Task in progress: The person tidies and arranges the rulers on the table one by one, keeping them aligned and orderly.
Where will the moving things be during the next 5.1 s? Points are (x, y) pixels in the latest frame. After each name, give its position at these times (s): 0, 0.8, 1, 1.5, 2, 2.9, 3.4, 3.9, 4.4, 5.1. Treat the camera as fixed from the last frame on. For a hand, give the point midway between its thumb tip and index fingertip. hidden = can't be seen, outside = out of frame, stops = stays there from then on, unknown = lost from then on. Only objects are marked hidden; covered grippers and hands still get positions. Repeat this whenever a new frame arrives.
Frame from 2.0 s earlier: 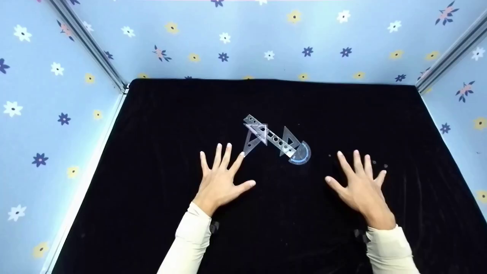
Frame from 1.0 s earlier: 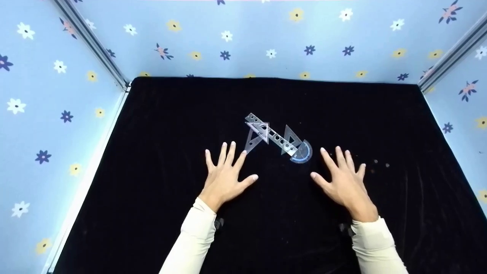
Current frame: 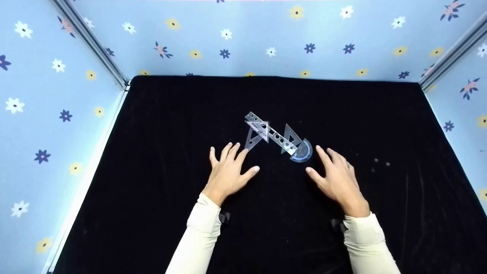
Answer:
left hand: (246, 154) (252, 151) (253, 150) (258, 150) (265, 151) (275, 156) (275, 156) (277, 159) (277, 160) unknown
right hand: (307, 154) (296, 154) (292, 155) (287, 155) (283, 150) (286, 137) (284, 132) (285, 130) (287, 128) (289, 124)

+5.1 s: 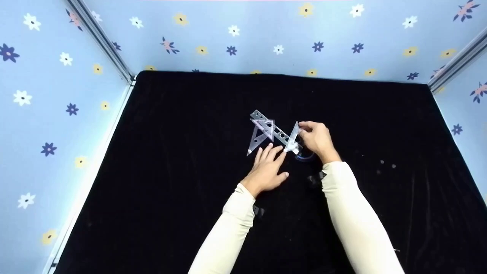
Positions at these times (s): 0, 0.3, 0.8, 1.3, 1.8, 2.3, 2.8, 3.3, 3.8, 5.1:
right hand: (294, 124) (297, 124) (299, 123) (299, 123) (300, 124) (302, 124) (300, 125) (301, 125) (301, 124) (303, 130)

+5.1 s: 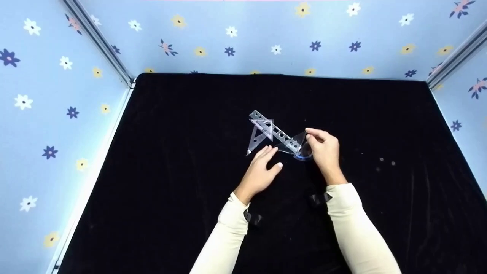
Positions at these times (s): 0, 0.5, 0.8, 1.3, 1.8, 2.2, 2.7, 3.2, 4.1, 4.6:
clear gray set square: (292, 145) (288, 148) (284, 151) (280, 154) (273, 157) (271, 157) (267, 159) (260, 165) (253, 169) (245, 168)
left hand: (273, 152) (268, 154) (265, 155) (259, 152) (250, 149) (247, 149) (243, 153) (235, 159) (231, 162) (223, 160)
right hand: (301, 129) (297, 136) (294, 141) (292, 149) (285, 155) (283, 160) (281, 164) (273, 169) (266, 175) (258, 173)

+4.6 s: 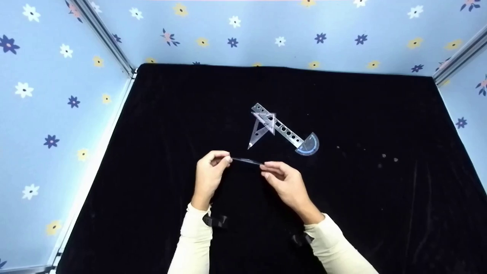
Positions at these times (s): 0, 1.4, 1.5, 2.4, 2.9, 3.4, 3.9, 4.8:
clear gray set square: (247, 161) (233, 169) (232, 169) (227, 173) stops
left hand: (224, 153) (210, 163) (209, 164) (203, 165) (204, 162) (204, 161) stops
right hand: (259, 166) (243, 174) (243, 175) (238, 178) (239, 179) (242, 181) stops

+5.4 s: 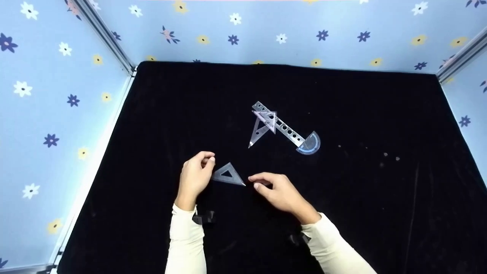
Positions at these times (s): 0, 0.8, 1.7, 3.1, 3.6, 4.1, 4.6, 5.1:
left hand: (209, 153) (224, 150) (231, 147) (243, 137) (246, 129) (247, 119) (245, 112) (245, 111)
right hand: (247, 179) (261, 170) (267, 153) (272, 137) stops

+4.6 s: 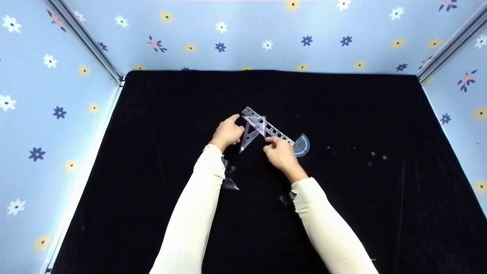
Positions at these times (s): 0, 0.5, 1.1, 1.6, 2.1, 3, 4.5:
left hand: (234, 118) (235, 117) (236, 117) (236, 117) (236, 119) (235, 122) (232, 127)

